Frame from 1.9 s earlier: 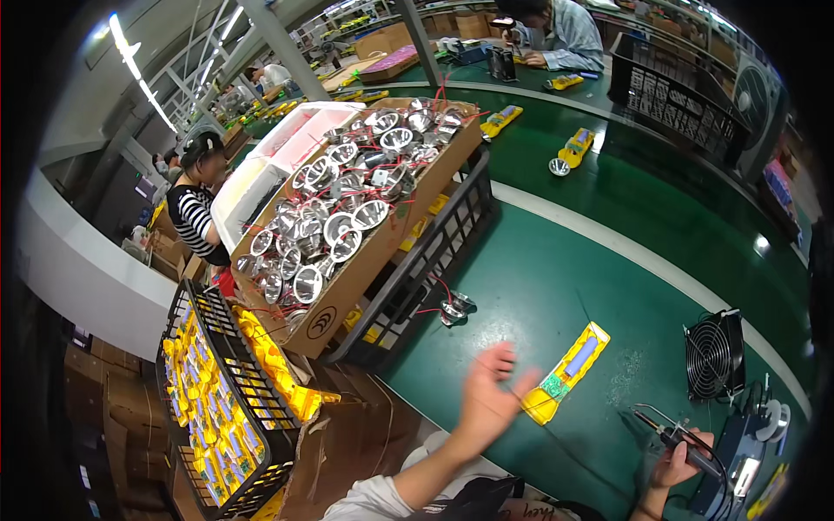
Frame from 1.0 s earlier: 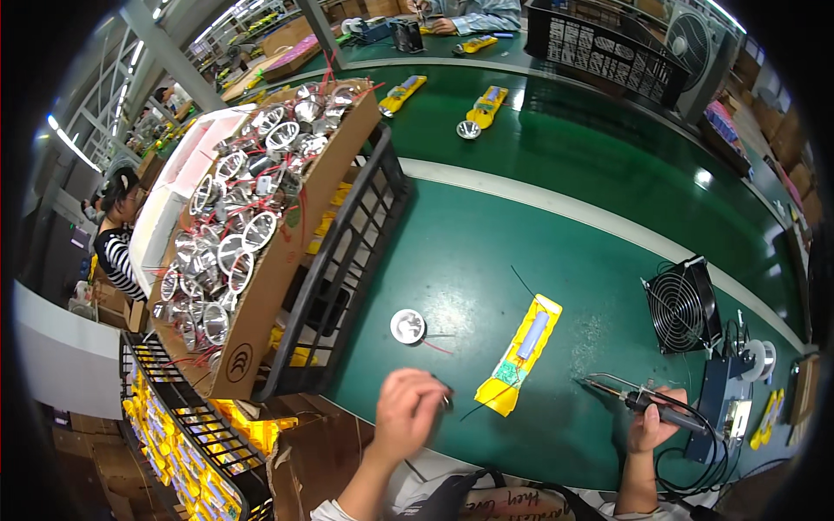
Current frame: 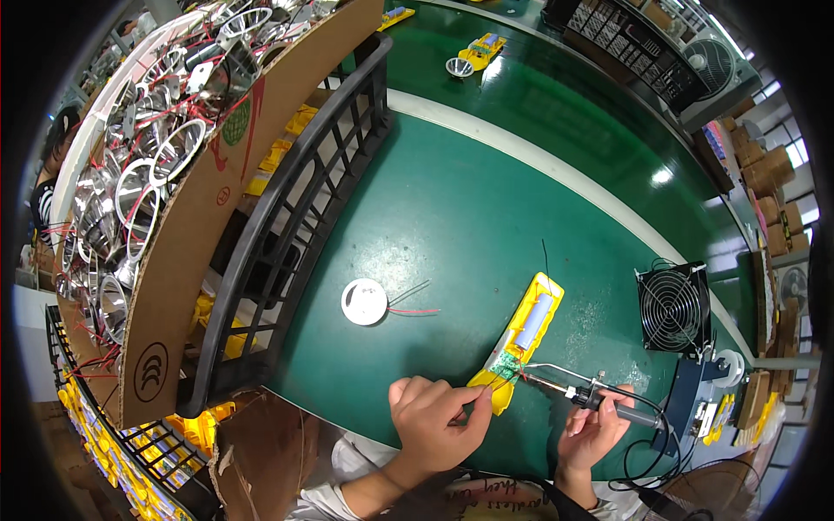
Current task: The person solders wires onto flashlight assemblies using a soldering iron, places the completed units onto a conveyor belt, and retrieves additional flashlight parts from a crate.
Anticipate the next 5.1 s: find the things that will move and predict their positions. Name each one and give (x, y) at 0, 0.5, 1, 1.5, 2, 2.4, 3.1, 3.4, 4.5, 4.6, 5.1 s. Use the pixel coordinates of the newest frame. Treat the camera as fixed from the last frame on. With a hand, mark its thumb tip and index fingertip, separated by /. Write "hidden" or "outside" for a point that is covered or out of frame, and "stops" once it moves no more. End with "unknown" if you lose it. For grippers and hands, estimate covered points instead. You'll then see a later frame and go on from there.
soldering iron with solder feeder: (598, 402) (581, 413) (579, 413) (578, 411) (579, 412) (579, 414) (594, 423) stops
left hand: (476, 391)/(476, 395) (480, 392)/(478, 399) (479, 392)/(480, 397) (478, 391)/(478, 397) (478, 390)/(478, 398) (477, 391)/(478, 398) (469, 406)/(473, 390) (466, 417)/(469, 405) (460, 409)/(459, 397) (461, 409)/(463, 396) (455, 430)/(464, 424)
right hand: (616, 397)/(607, 396) (596, 411)/(595, 409) (593, 410)/(594, 408) (590, 411)/(594, 410) (592, 411)/(594, 410) (590, 413)/(594, 410) (609, 423)/(609, 417) stops

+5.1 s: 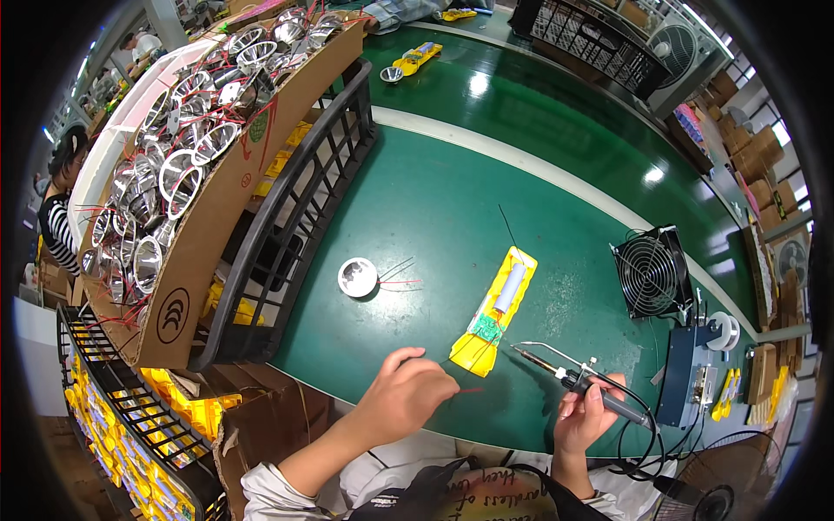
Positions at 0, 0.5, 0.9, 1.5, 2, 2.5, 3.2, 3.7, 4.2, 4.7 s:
soldering iron with solder feeder: (586, 388) (610, 375) (613, 369) (605, 360) (589, 352) (576, 356) stops
left hand: (445, 396)/(452, 388) (452, 399)/(459, 383) (421, 386)/(424, 387) (473, 351)/(471, 348) (472, 355)/(468, 354) (470, 361)/(470, 359) stops
right hand: (600, 387)/(599, 382) (625, 373)/(622, 369) (628, 366)/(626, 362) (618, 359)/(621, 354) (601, 347)/(603, 347) (586, 350)/(589, 351) stops

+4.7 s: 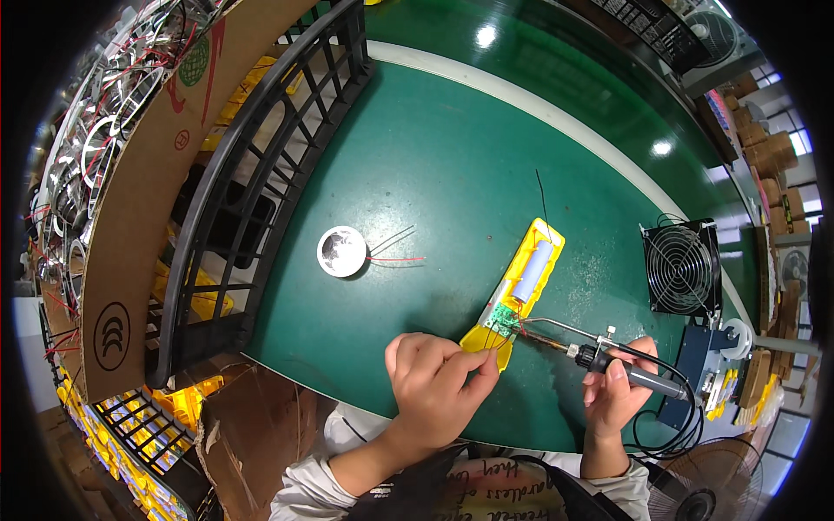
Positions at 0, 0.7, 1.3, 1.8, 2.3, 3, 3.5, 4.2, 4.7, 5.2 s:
soldering iron with solder feeder: (603, 362) (610, 363) (659, 350) (663, 356) hidden hidden hidden hidden hidden hidden
yellow flashlight assembly: (517, 293) (519, 294) (537, 294) (534, 62) (522, 11) outside stops
left hand: (479, 356)/(478, 359) (479, 351)/(478, 348) (502, 368)/(489, 321) (533, 96)/(519, 78) (530, 41)/(512, 22) unknown
right hand: (616, 359)/(619, 356) (623, 361)/(623, 358) (671, 350)/(670, 348) (665, 352)/(662, 350) (659, 342)/(654, 341) (661, 335)/(662, 327) (662, 335)/(665, 330) (657, 334)/(661, 335) (656, 338)/(657, 340) (653, 334)/(653, 339)

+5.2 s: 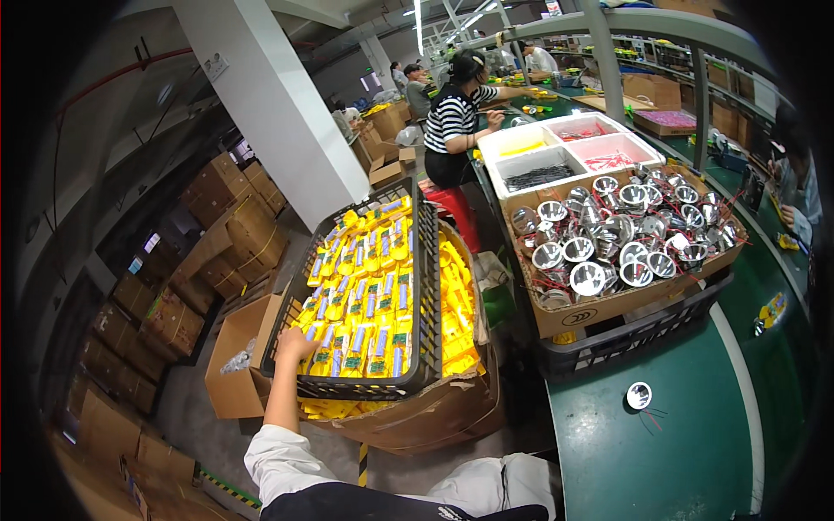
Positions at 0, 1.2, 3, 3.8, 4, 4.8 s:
yellow flashlight assembly: (304, 346) (601, 453) (632, 451) (664, 471) (665, 475) (659, 480)
silver reflector with wires: (639, 396) (639, 396) (639, 396) (639, 396) (639, 396) (610, 430)
left hand: (319, 345)/(300, 336) (586, 469)/(604, 436) outside (625, 498)/(631, 482) (627, 504)/(628, 491) (629, 440)/(626, 437)

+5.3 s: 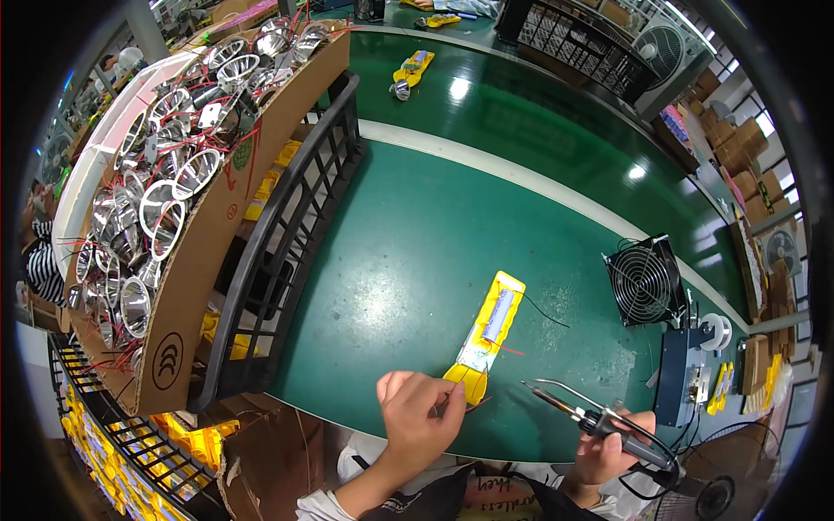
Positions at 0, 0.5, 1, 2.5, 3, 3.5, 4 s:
soldering iron with solder feeder: (606, 431) (564, 386) (557, 382) (565, 383) (580, 386) (585, 396) (566, 382)
left hand: (455, 389)/(451, 394) (459, 382)/(456, 383) (461, 381)/(457, 384) (460, 381)/(454, 386) (466, 410)/(467, 398) (450, 398)/(449, 395) (461, 390)/(458, 390)
right hand: (618, 433)/(620, 419) (573, 382)/(583, 381) (564, 378)/(575, 377) (572, 378)/(580, 375) (592, 385)/(597, 378) (597, 396)/(605, 387) (574, 380)/(584, 374)

